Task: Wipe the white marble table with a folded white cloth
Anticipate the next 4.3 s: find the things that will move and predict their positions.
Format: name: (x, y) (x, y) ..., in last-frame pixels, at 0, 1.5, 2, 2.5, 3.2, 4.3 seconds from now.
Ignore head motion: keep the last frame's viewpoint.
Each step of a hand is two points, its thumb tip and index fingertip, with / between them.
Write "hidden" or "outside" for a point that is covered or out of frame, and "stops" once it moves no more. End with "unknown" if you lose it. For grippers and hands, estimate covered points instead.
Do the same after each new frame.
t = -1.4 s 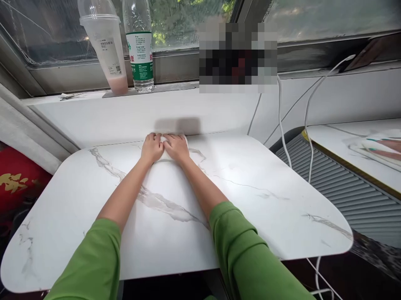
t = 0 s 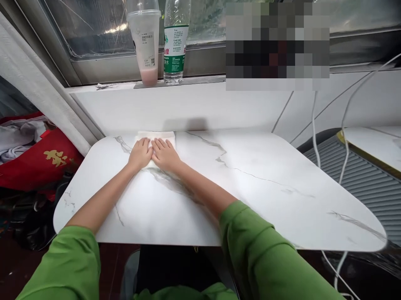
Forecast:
folded white cloth: (154, 148) (106, 205) (117, 153) (126, 141) (132, 176) (159, 141)
left hand: (150, 147)/(152, 141) (92, 209)/(99, 191) (109, 153)/(114, 146) (120, 138)/(124, 133) (128, 182)/(129, 166) (159, 139)/(160, 133)
right hand: (152, 154)/(152, 142) (90, 224)/(96, 196) (109, 160)/(113, 147) (120, 143)/(123, 133) (129, 191)/(127, 172) (162, 140)/(157, 131)

